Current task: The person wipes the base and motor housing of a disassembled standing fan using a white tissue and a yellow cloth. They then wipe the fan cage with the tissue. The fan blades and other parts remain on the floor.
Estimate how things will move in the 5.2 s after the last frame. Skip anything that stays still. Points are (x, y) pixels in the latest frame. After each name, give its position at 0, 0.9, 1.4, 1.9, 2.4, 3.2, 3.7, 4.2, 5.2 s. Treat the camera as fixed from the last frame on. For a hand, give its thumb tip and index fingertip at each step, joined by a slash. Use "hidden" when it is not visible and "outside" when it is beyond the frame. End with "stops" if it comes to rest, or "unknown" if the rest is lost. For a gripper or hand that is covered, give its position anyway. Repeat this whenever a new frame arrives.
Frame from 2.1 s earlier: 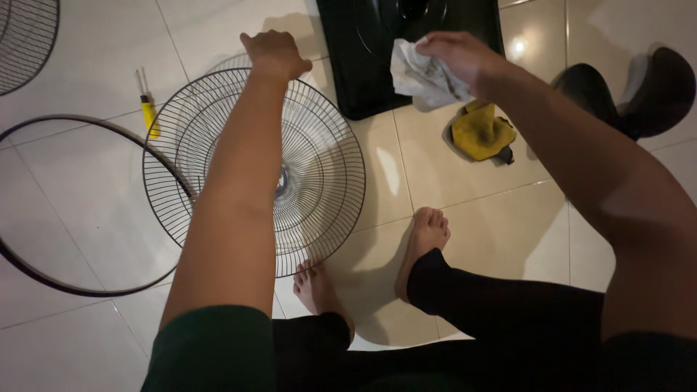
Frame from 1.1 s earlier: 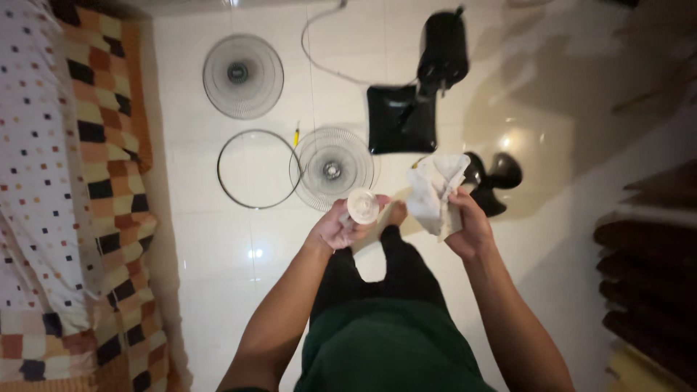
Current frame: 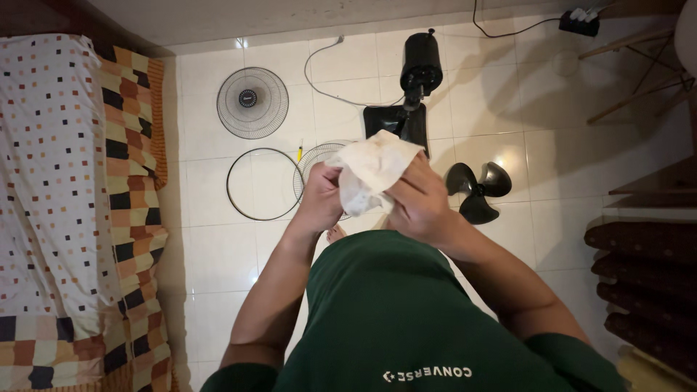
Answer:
white tissue: (372, 169) (407, 133) (388, 136) (441, 120) (388, 147) (403, 169) (379, 141) (379, 148) (354, 119)
translucent plastic fan cap and lock nut: hidden (372, 165) (375, 162) (377, 159) (361, 155) (352, 138) hidden hidden hidden
left hand: (370, 187)/(374, 167) (366, 180)/(369, 141) (370, 161)/(373, 117) (365, 168)/(380, 142) (346, 158)/(369, 139) (350, 155)/(342, 123) (362, 158)/(358, 132) (369, 159)/(356, 132) (353, 156)/(362, 147)
right hand: (377, 186)/(370, 169) (409, 171)/(411, 161) (390, 178)/(388, 158) (485, 121)/(460, 109) (382, 164)/(380, 139) (442, 143)/(427, 122) (384, 176)/(389, 136) (382, 146)/(389, 130) (353, 152)/(352, 140)

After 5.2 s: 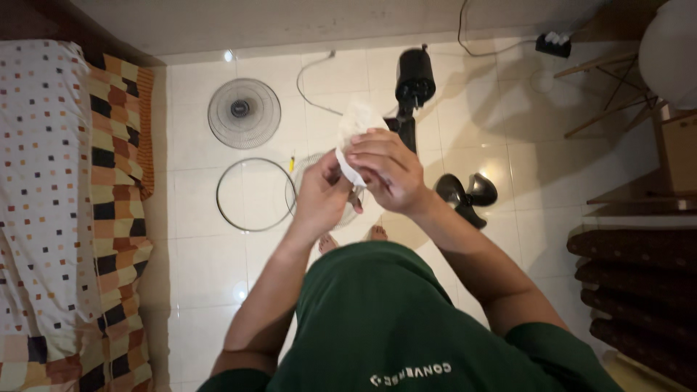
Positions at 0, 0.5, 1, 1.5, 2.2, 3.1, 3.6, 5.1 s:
white tissue: (356, 136) (379, 153) (392, 154) (374, 169) (376, 154) (359, 180) (375, 171) (401, 138)
translucent plastic fan cap and lock nut: hidden hidden hidden (351, 186) (344, 177) (341, 195) (350, 199) (369, 160)
left hand: (354, 170)/(362, 162) (367, 164)/(378, 164) (392, 185)/(385, 170) (369, 177)/(377, 173) (361, 168)/(369, 158) (358, 189)/(362, 181) (351, 178)/(361, 173) (369, 160)/(367, 163)
right hand: (355, 167)/(354, 156) (379, 156)/(395, 138) (404, 153)/(398, 151) (374, 184)/(378, 166) (390, 191)/(383, 173) (364, 176)/(369, 173) (388, 167)/(394, 158) (423, 138)/(405, 129)

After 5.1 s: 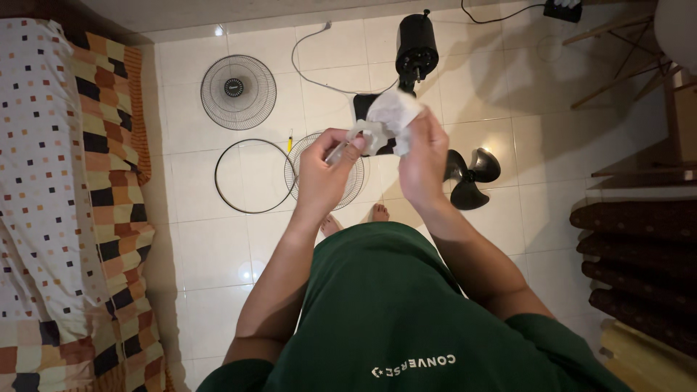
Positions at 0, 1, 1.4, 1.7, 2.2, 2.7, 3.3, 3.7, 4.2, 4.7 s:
white tissue: (395, 114) (384, 136) (381, 143) (370, 154) (362, 147) (366, 148) (374, 149) (377, 147) (393, 152) (394, 162)
translucent plastic fan cap and lock nut: (363, 139) (353, 150) (346, 148) (349, 150) hidden hidden (354, 167) (358, 170) (362, 170) (368, 164)
left hand: (363, 140)/(360, 143) (373, 143)/(369, 138) (370, 149)/(363, 128) (361, 155)/(354, 134) (366, 165)/(362, 151) (368, 165)/(361, 152) (369, 164)/(367, 152) (374, 166)/(372, 152) (384, 168)/(383, 162) (388, 161)/(382, 153)
right hand: (419, 113)/(399, 104) (399, 116)/(391, 124) (411, 126)/(394, 119) (379, 134)/(377, 134) (367, 138)/(366, 131) (366, 138)/(374, 139) (382, 140)/(377, 135) (376, 144)/(381, 143) (396, 150)/(401, 147) (400, 144)/(392, 144)

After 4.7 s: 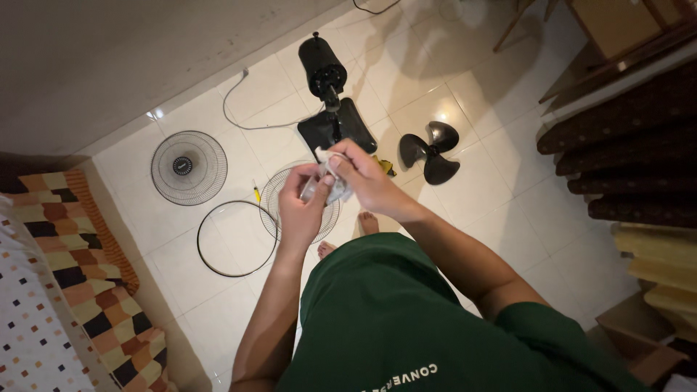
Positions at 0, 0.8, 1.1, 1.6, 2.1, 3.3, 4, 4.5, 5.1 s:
white tissue: (334, 176) (322, 161) (362, 137) (313, 165) (314, 161) (319, 158) (306, 175) (365, 159) (391, 142)
translucent plastic fan cap and lock nut: (311, 187) (293, 173) (293, 153) (292, 179) (318, 191) (299, 176) (291, 187) (336, 179) (351, 143)
left hand: (328, 178)/(322, 172) (303, 158)/(309, 160) (279, 154)/(291, 156) (303, 166)/(302, 166) (337, 182)/(330, 174) (305, 161)/(315, 161) (291, 172)/(298, 171) (329, 169)/(336, 170) (343, 134)/(348, 137)
right hand: (333, 159)/(327, 161) (349, 130)/(335, 137) (395, 108)/(373, 102) (315, 154)/(321, 150) (326, 159)/(329, 164) (337, 144)/(323, 142) (316, 189)/(311, 170) (376, 173)/(368, 154) (398, 157)/(392, 155)

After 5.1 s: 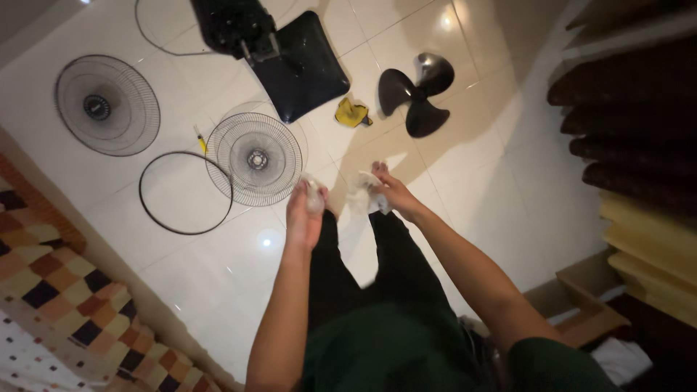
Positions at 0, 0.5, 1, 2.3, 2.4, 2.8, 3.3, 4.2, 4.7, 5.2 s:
white tissue: (366, 194) (361, 138) (358, 122) (341, 71) (341, 71) (341, 71) hidden hidden hidden hidden
translucent plastic fan cap and lock nut: (313, 194) (351, 152) (349, 151) (340, 143) (343, 139) (389, 146) (357, 228) (363, 235) (369, 236) (374, 234)
yellow and grey cloth: (352, 113) (352, 113) (352, 113) (376, 102) (390, 116) (430, 122) (379, 170) (391, 148) (398, 144) (395, 155)
left hand: (302, 183)/(309, 182) (347, 145)/(350, 145) (344, 145)/(348, 146) (342, 140)/(341, 143) (345, 136)/(345, 138) (388, 148)/(382, 149) (373, 226)/(375, 221) (383, 227)/(389, 213) (397, 228)/(393, 214) (401, 241)/(407, 225)
right hand: (376, 189)/(370, 180) (368, 142)/(370, 139) (368, 126)/(364, 123) (384, 102)/(380, 96) (401, 104)/(393, 95) (457, 136)/(433, 111) (391, 208)/(375, 210) (424, 216)/(411, 190) (445, 208)/(416, 182) (433, 204)/(403, 199)

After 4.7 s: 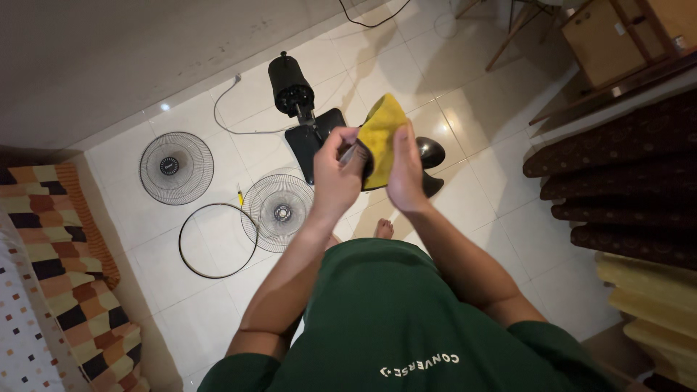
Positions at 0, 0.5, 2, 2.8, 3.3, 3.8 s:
translucent plastic fan cap and lock nut: (350, 154) (354, 158) (346, 113) (318, 114) (351, 162) hidden
yellow and grey cloth: (380, 139) (379, 150) (372, 153) (375, 145) (391, 129) (396, 129)
left hand: (368, 143)/(366, 137) (373, 161)/(378, 154) (337, 118)/(353, 122) (314, 115)/(326, 113) (346, 132)/(361, 156) (370, 141)/(378, 152)
right hand: (402, 133)/(383, 122) (393, 128)/(376, 141) (377, 144)/(369, 130) (378, 139)/(367, 130) (390, 119)/(384, 119) (408, 123)/(393, 111)

